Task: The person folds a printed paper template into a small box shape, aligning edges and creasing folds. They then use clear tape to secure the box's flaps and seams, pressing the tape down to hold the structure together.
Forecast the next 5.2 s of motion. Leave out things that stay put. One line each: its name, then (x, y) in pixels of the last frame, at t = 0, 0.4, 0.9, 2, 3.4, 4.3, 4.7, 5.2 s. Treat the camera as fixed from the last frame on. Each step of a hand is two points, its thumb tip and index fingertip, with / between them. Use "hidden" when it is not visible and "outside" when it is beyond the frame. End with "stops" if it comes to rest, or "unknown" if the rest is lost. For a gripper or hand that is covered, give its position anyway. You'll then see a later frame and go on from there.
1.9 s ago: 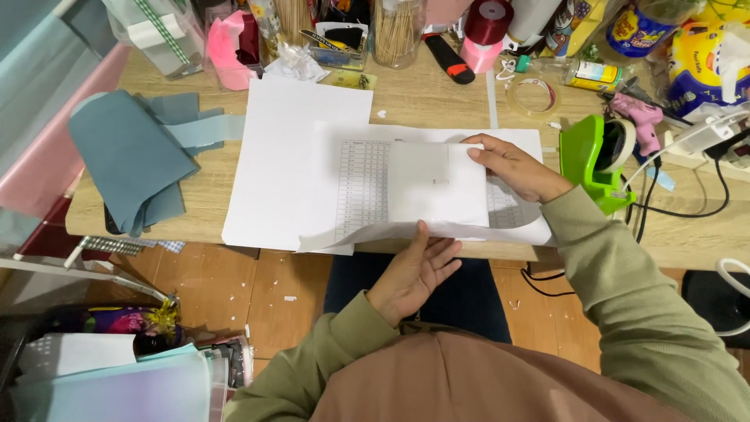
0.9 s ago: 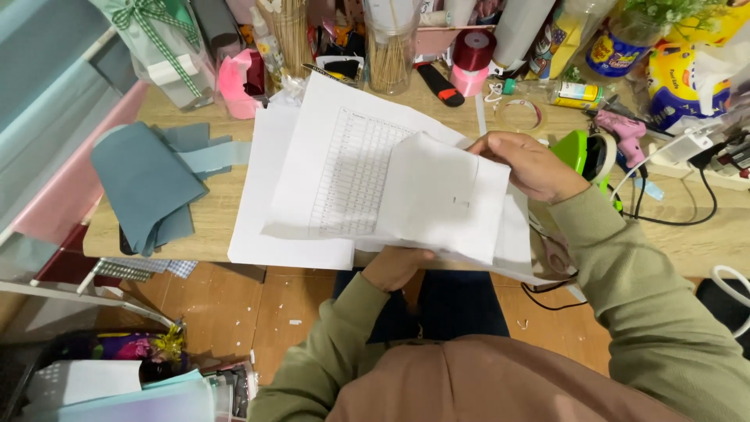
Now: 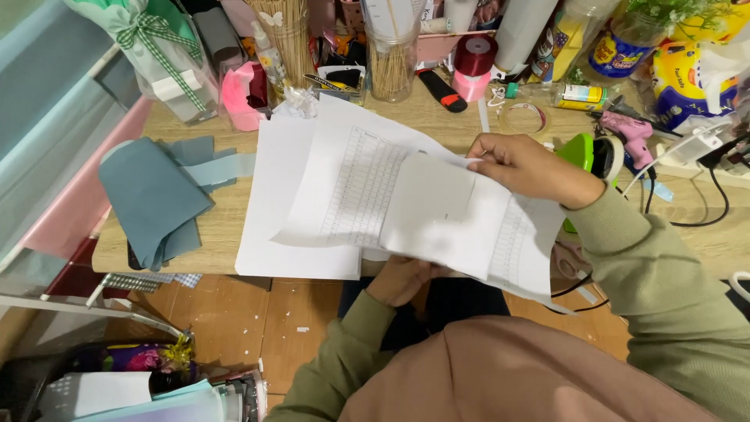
small white box: (444, 216) (441, 169) (430, 202) (435, 197) (446, 195) stops
paper sheet printed with a table: (375, 193) (378, 157) (417, 167) (434, 161) (446, 162) stops
left hand: (429, 256)/(443, 230) (441, 220)/(446, 214) (488, 276)/(480, 254) (438, 209)/(432, 181) (441, 218)/(441, 183) (435, 221)/(440, 180) (435, 226)/(435, 182) (430, 206)/(434, 184)
right hand: (475, 169)/(472, 166) (468, 125)/(466, 118) (459, 173)/(454, 169) (453, 187)/(450, 182) (622, 186)/(616, 191) (620, 204)/(627, 199) (609, 207)/(614, 218) (611, 208)/(622, 231)

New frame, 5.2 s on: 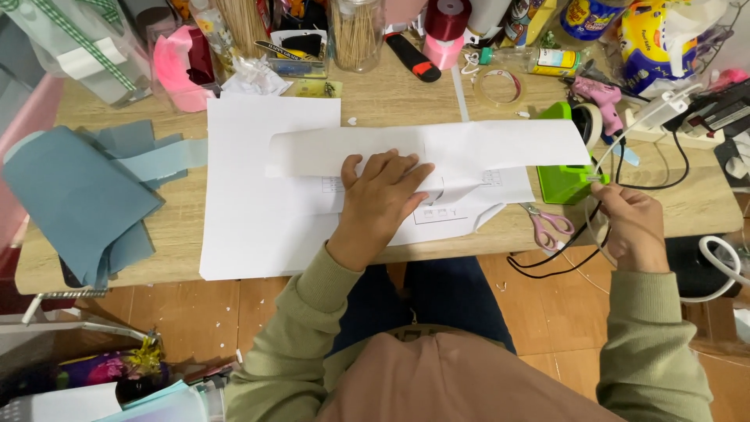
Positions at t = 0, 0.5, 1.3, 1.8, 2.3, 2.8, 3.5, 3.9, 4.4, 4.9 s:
small white box: (436, 188) (434, 188) (429, 195) (429, 195) (429, 196) (432, 198) (419, 188) (422, 169) (424, 159) (445, 121)
paper sheet printed with a table: (431, 149) (427, 151) (415, 146) (413, 144) (416, 144) (425, 152) (421, 149) (413, 123) (441, 133) (491, 201)
piece of clear tape: (594, 182) (588, 198) (428, 165) (424, 168) (419, 160) hidden hidden hidden hidden hidden
left hand: (420, 195)/(426, 172) (422, 195)/(424, 174) (428, 191)/(413, 149) (428, 193)/(412, 147) (428, 194)/(411, 145) (428, 194)/(415, 147) (428, 242)/(390, 219) (423, 215)/(370, 201) (420, 206)/(400, 173) (398, 200)/(366, 162)
right hand: (596, 183)/(608, 206) (584, 210)/(586, 212) (427, 172)/(429, 174) (426, 177)/(426, 173) (415, 165)/(430, 138) (420, 172)/(443, 136) (457, 194)/(451, 145) (460, 169)/(458, 112) (442, 187)/(457, 135) (500, 126)/(502, 87)

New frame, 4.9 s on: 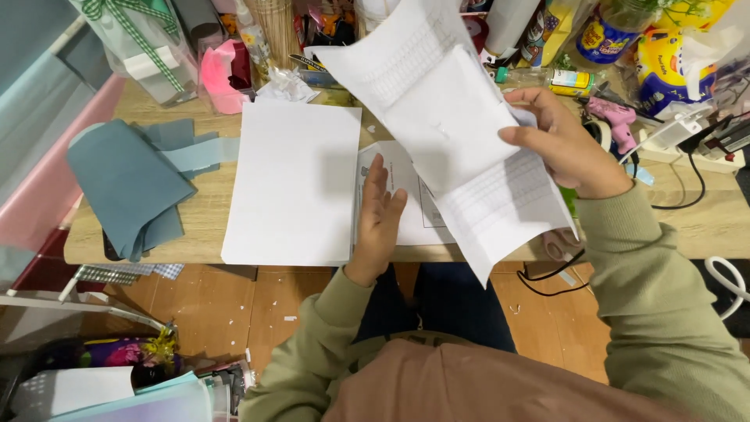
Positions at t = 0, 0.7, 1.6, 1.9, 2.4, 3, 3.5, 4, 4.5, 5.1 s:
small white box: (451, 123) (429, 170) (430, 162) (429, 167) (426, 158) (427, 165) (431, 162) (430, 168) (430, 164) (429, 158)
paper sheet printed with a table: (492, 199) (435, 239) (434, 237) (418, 243) (409, 228) (407, 231) (414, 216) (415, 228) (420, 212) (420, 209)
left hand: (402, 191)/(376, 157) (388, 201)/(398, 184) (447, 195)/(444, 190) (451, 183)/(441, 185) (419, 150)/(434, 179) (405, 248)/(343, 198) (387, 229)/(388, 223) (378, 231)/(381, 220) (381, 220)/(384, 217) (381, 209)/(381, 209)
right hand: (501, 128)/(505, 94) (522, 220)/(493, 191) (459, 288)/(451, 272) (466, 250)/(462, 243) (462, 198)/(475, 205) (465, 202)/(471, 205) (468, 199)/(479, 199) (470, 218)/(466, 205) (471, 208)/(475, 206) (581, 208)/(563, 149)

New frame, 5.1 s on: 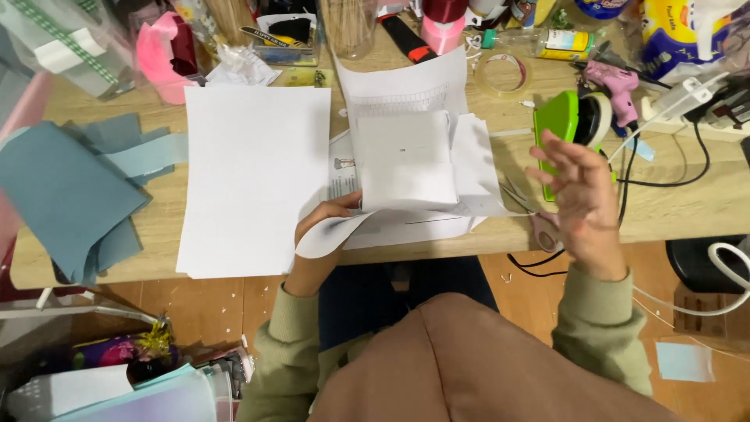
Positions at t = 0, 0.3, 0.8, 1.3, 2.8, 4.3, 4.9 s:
paper sheet printed with a table: (398, 218) (409, 224) (405, 241) (411, 229) (414, 226) (414, 210) (409, 219)
left hand: (355, 221)/(354, 221) (361, 223)/(351, 226) (364, 237)/(356, 225) (370, 234)/(367, 218) (363, 226)/(369, 220) (324, 195)/(346, 203) (326, 178)/(343, 204)
right hand: (581, 224)/(561, 148) (470, 243)/(509, 182) (474, 224)/(475, 198) (465, 226)/(458, 209) (463, 218)/(460, 207) (475, 193)/(472, 186) (474, 183)/(463, 187)

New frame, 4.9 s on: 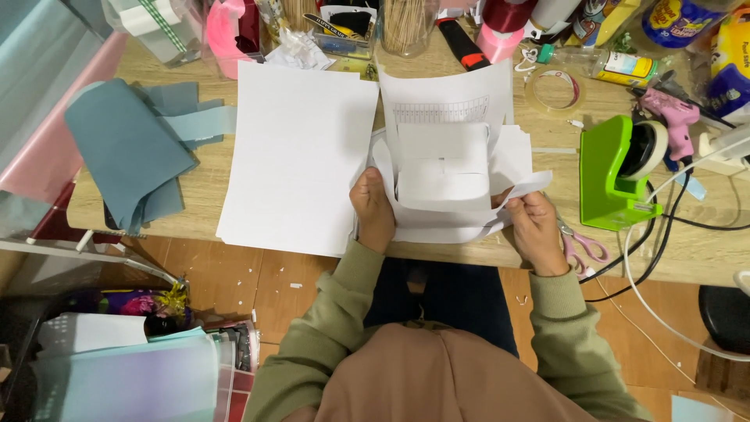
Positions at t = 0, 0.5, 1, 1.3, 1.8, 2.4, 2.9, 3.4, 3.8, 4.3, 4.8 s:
small white box: (443, 166) (446, 162) (445, 160) (445, 158) (448, 147) stops
paper sheet printed with a table: (443, 220) (446, 214) (447, 209) (450, 207) (448, 197) (450, 193) (442, 196) (442, 187) (439, 183) stops
left hand: (369, 168)/(381, 196) (384, 160)/(393, 189) (391, 158)/(398, 185) (399, 158)/(394, 176) (422, 209)/(397, 176) (432, 196)/(396, 157) (451, 211)/(377, 158) (425, 178)/(398, 150) (415, 171)/(406, 160) (409, 176)/(399, 145) (404, 175)/(389, 146)
right hand: (515, 195)/(502, 197) (505, 181)/(496, 190) (500, 177)/(493, 182) (502, 175)/(502, 167) (504, 193)/(496, 171) (481, 196)/(494, 168) (466, 213)/(490, 174) (471, 193)/(496, 169) (471, 188)/(495, 161) (472, 189)/(487, 154) (473, 190)/(488, 152)

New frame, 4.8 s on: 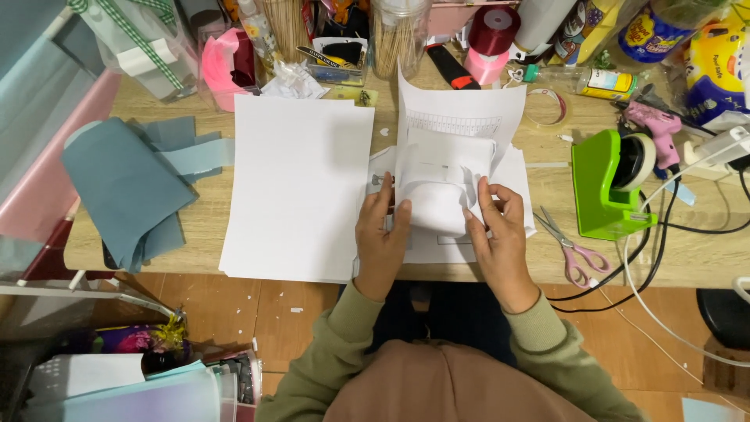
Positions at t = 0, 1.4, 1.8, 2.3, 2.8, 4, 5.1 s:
paper sheet printed with a table: (437, 209) (436, 208) (437, 205) (437, 211) (445, 212) (451, 200) (440, 198)
left hand: (405, 204)/(388, 176) (410, 205)/(411, 180) (435, 216)/(422, 182) (424, 204)/(425, 186) (433, 212)/(426, 192) (455, 241)/(460, 200) (444, 252)/(473, 202)
right hand: (472, 214)/(484, 178) (467, 215)/(459, 183) (447, 226)/(447, 188) (466, 215)/(476, 170) (469, 220)/(487, 182) (488, 187)/(483, 183) (469, 197)/(465, 187)

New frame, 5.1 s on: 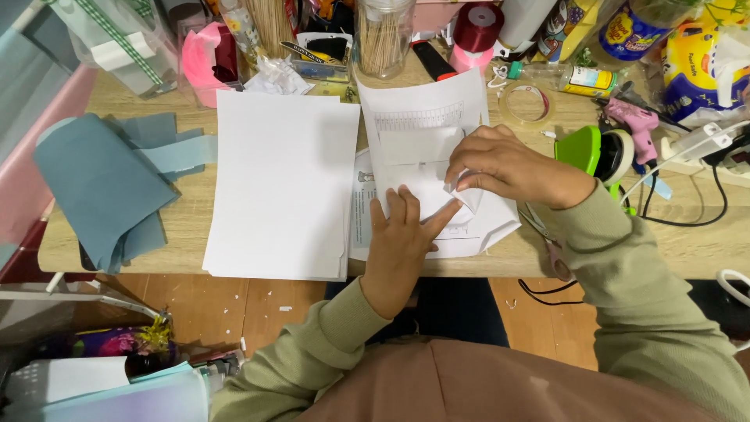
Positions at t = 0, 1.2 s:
right hand: (455, 193)/(451, 183) (441, 185)/(436, 162)

